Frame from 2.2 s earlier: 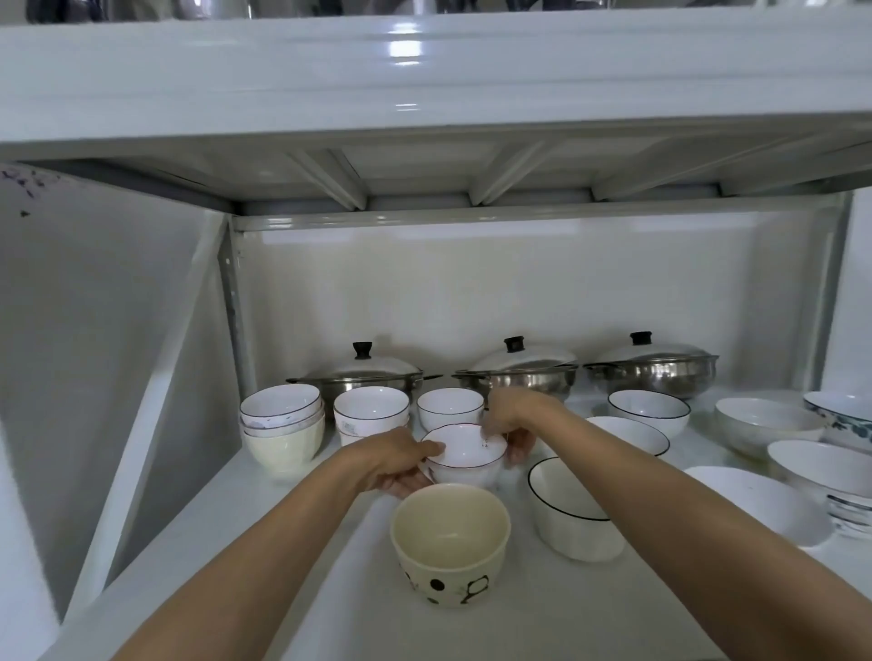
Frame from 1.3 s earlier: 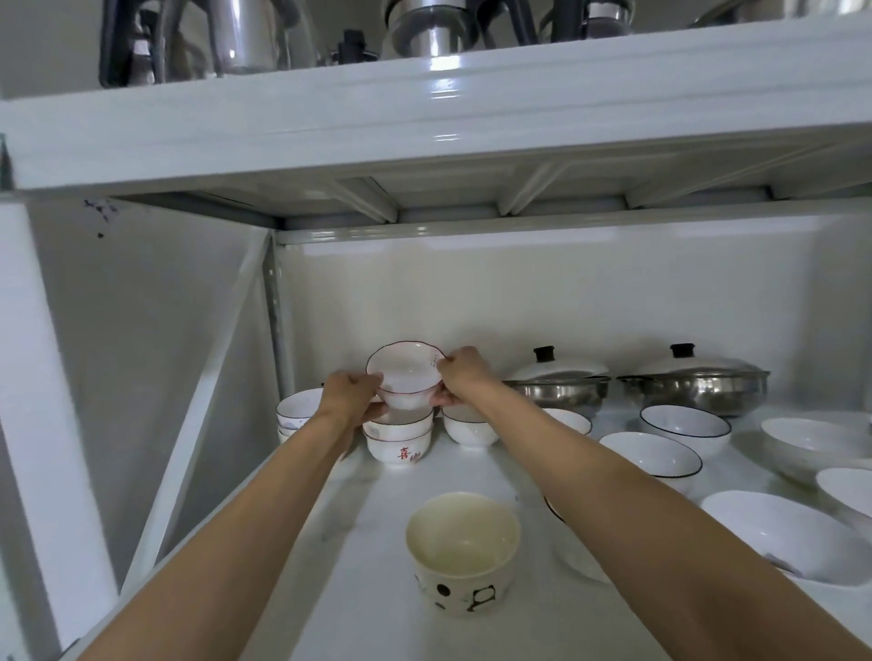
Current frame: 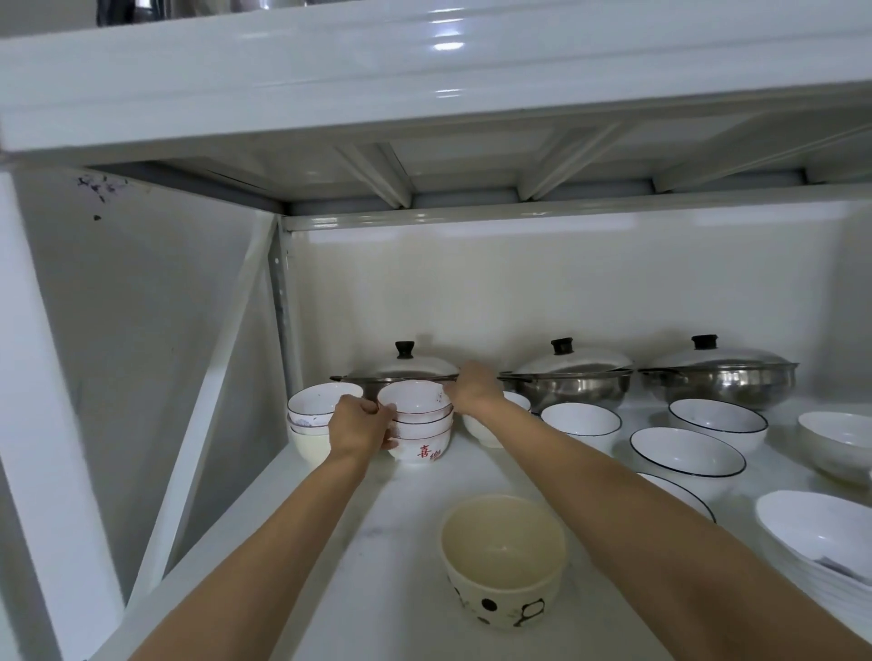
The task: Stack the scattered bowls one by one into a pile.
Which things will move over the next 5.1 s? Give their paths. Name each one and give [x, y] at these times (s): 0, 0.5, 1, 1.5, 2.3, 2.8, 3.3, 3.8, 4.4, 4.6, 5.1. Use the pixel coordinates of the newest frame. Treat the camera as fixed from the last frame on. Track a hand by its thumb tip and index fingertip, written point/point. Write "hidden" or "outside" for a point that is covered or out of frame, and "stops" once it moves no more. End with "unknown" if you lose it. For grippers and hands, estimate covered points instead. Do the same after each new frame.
cream bowl with black cartoon print: [503, 559] [498, 556] [498, 557] [501, 461] [510, 370] [494, 389] [495, 398] [497, 405] [509, 413] stops
deep white bowl with black rim: [684, 504] [684, 504] [684, 504] [684, 504] [684, 504] [684, 504] [684, 504] [684, 504] [684, 504] [684, 504] [687, 531]
left hand: [392, 408]/[392, 425] [479, 497]/[467, 539] [482, 556]/[479, 588] [477, 442]/[466, 469] [492, 396]/[489, 383] [489, 436]/[483, 405] [492, 447]/[485, 414] [494, 447]/[473, 420] [571, 465]/[574, 474] [595, 457]/[594, 493] [633, 493]/[610, 527]
right hand: [455, 388]/[456, 394] [481, 474]/[489, 486] [514, 523]/[514, 536] [515, 427]/[515, 444] [540, 364]/[542, 367] [528, 384]/[524, 383] [537, 392]/[532, 388] [531, 403]/[532, 397] [592, 395]/[600, 402] [586, 404]/[592, 413] [638, 486]/[639, 485]

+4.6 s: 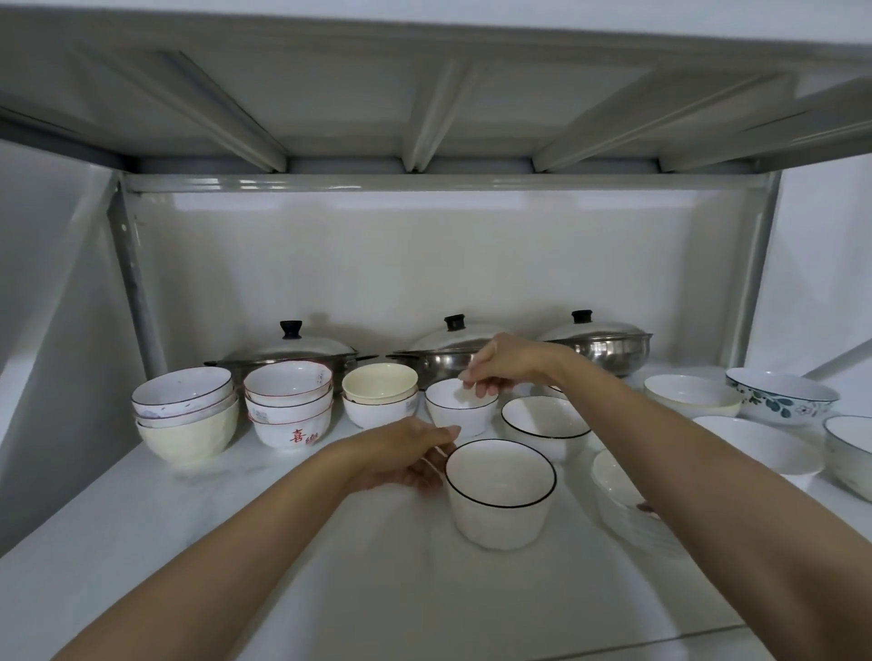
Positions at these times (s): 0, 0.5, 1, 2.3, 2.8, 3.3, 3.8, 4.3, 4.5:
deep white bowl with black rim: [500, 492] [501, 491] [484, 482] [381, 370] stops
round white bowl with black rim: [546, 427] [546, 427] [546, 427] [546, 427] [546, 427] [546, 427] [551, 427] [553, 427] [548, 402]
left hand: [462, 429]/[462, 464] [483, 460]/[467, 495] [446, 482]/[459, 488] [350, 414]/[370, 402] [360, 416]/[363, 401] [452, 428]/[460, 430] [531, 415]/[517, 434] [533, 426]/[528, 430] [525, 398]/[515, 408]
right hand: [461, 377]/[468, 386] [500, 452]/[503, 452] [505, 447]/[499, 461] [416, 361]/[410, 367] [417, 362]/[413, 365] [475, 363]/[480, 371] [554, 397]/[576, 397] [581, 416]/[585, 422] [572, 391]/[576, 401]

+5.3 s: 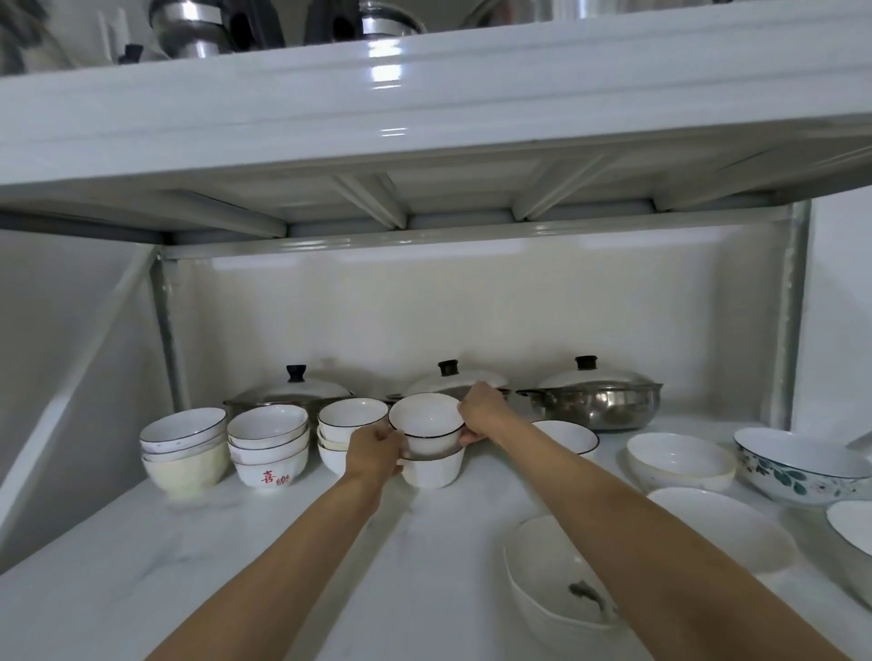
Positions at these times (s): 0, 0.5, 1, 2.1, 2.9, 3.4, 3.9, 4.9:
round white bowl with black rim: [428, 423] [428, 433] [429, 447] stops
ribbed white bowl with fish motif: [565, 589] [565, 589] [565, 589] [575, 592] [456, 424] [420, 415] stops
left hand: [398, 440]/[401, 445] [395, 447]/[403, 461] [455, 440]/[449, 465] [545, 566]/[533, 599] [422, 414]/[429, 427] [400, 424]/[401, 428] [402, 432]/[402, 436] [566, 491]/[566, 494]
right hand: [470, 420]/[462, 424] [471, 430]/[470, 427] [478, 425]/[479, 424] [587, 553]/[611, 566] [496, 407]/[489, 413] [458, 393]/[454, 409] [464, 408]/[463, 411] [546, 429]/[542, 443]

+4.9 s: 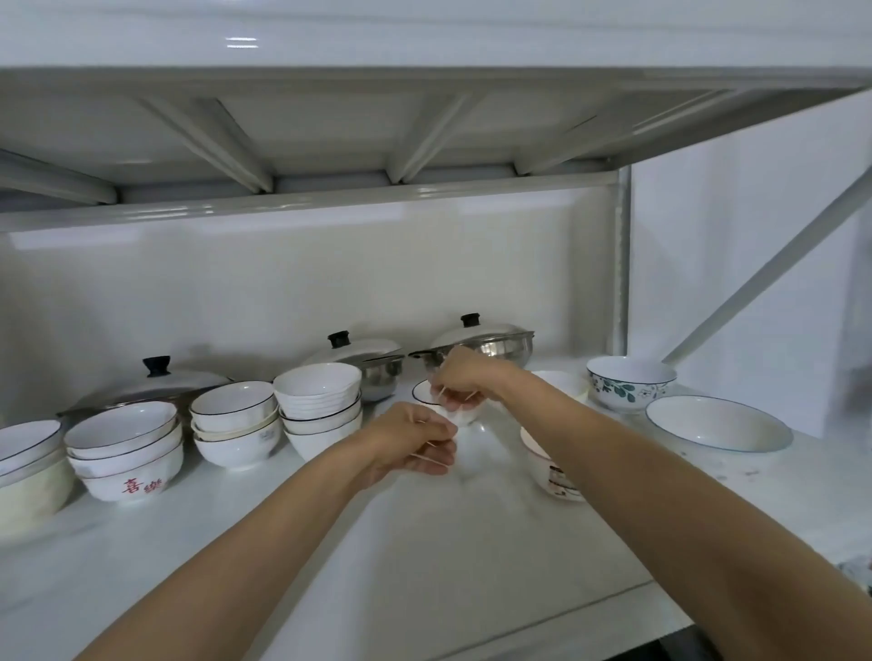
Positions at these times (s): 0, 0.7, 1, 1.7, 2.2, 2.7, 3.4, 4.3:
pink-rimmed bowl with label: [549, 466] [576, 452] [574, 454] [497, 381] [461, 358] [455, 378] [468, 389] [468, 389]
yellow-rimmed bowl with pineapple print: [564, 386] [564, 386] [564, 386] [564, 386] [564, 386] [564, 386] [555, 396] [465, 346]
left hand: [456, 431]/[457, 435] [540, 422]/[530, 449] [549, 449]/[545, 464] [466, 375]/[465, 396] [438, 374]/[431, 368] [434, 390]/[433, 391] [525, 402]/[523, 414] [439, 352]/[438, 359]
right hand: [437, 381]/[435, 395] [545, 399]/[569, 396] [582, 426]/[596, 431] [506, 359]/[505, 367] [481, 361]/[481, 362] [484, 365]/[479, 364] [544, 359]/[539, 356] [488, 333]/[485, 339]

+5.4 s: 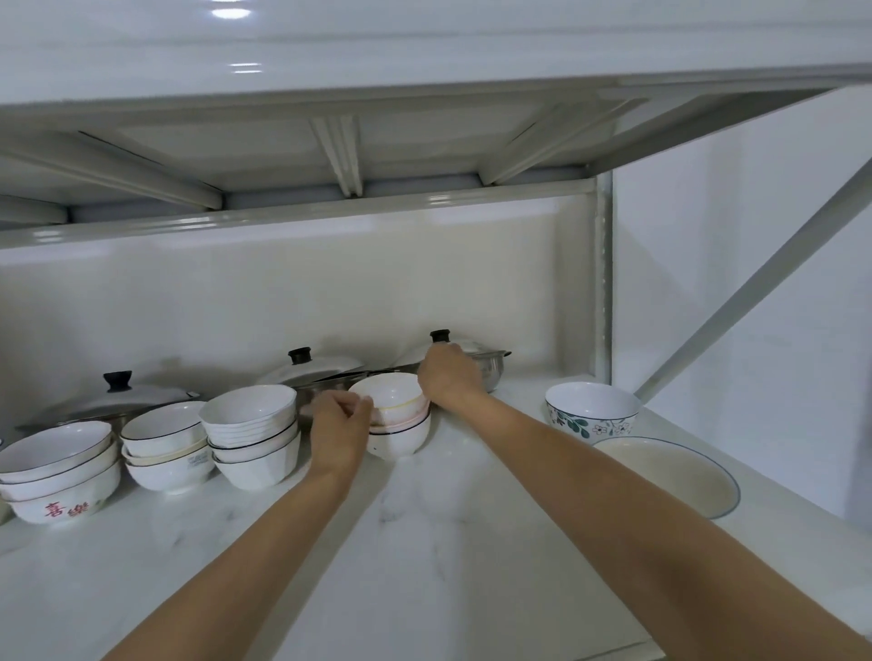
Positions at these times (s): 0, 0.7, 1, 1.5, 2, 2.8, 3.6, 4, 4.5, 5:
large blue-rimmed bowl: [674, 481] [674, 481] [685, 500] [680, 498] [620, 367] [601, 386] [596, 391] [597, 391] [513, 392] [478, 391]
bowl with green leaf pattern: [591, 412] [591, 412] [591, 412] [591, 412] [591, 412] [591, 412] [601, 425] [599, 426] [521, 425] [481, 423]
left hand: [366, 397]/[362, 403] [601, 454]/[583, 475] [621, 468]/[606, 490] [591, 480]/[606, 497] [563, 362]/[563, 375] [556, 385]/[546, 392] [562, 398]/[563, 415] [562, 400]/[569, 419] [485, 402]/[497, 416] [450, 409]/[465, 414]
right hand: [432, 364]/[434, 362] [539, 397]/[556, 415] [631, 428]/[659, 432] [700, 470]/[675, 475] [642, 342]/[645, 357] [637, 376]/[633, 378] [616, 375]/[626, 402] [610, 393]/[618, 407] [535, 386]/[535, 399] [504, 390]/[499, 400]

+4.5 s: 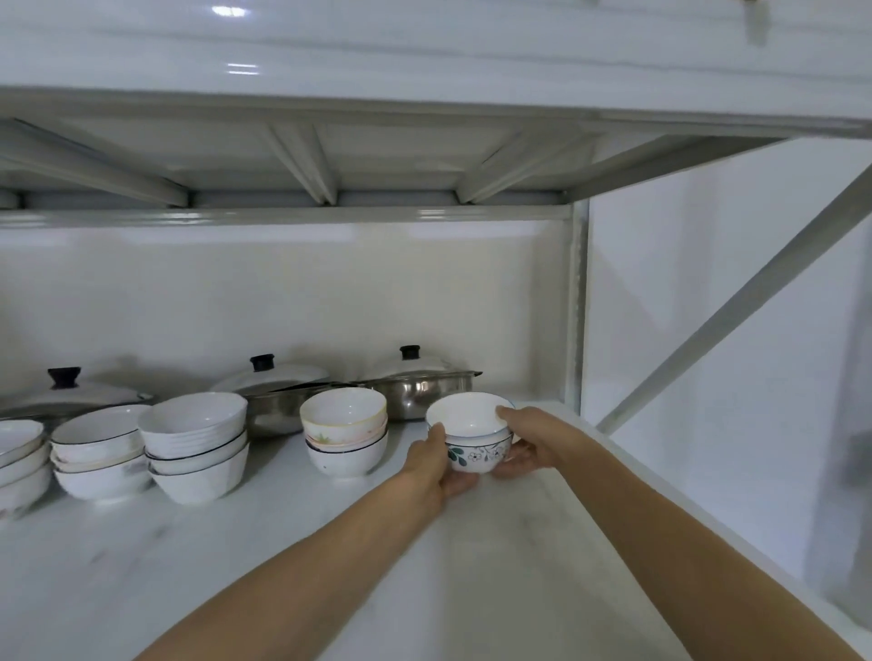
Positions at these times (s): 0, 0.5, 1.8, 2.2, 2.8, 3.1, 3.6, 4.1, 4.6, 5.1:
pink-rimmed bowl with label: [346, 440] [346, 440] [345, 441] [303, 445] stops
yellow-rimmed bowl with pineapple print: [343, 414] [343, 414] [338, 416] [295, 419] stops
large blue-rimmed bowl: [470, 417] [435, 414] [423, 415] [399, 417] stops
bowl with green leaf pattern: [476, 452] [433, 448] [419, 446] [395, 453] stops
round white bowl with black rim: [347, 459] [347, 459] [347, 461] [306, 466] stops
left hand: [442, 425]/[454, 440] [404, 431]/[420, 436] [330, 417]/[326, 439] [289, 424]/[290, 441] [285, 421]/[288, 442] [261, 441]/[268, 473] [63, 481]/[78, 511] outside outside outside
right hand: [495, 411]/[496, 424] [463, 413]/[459, 423] [427, 426]/[447, 422] [402, 429]/[426, 426] [397, 416]/[418, 427] [411, 431]/[407, 454] [197, 499]/[196, 516] [75, 444]/[115, 467] [52, 412]/[141, 443] [54, 446]/[108, 455]

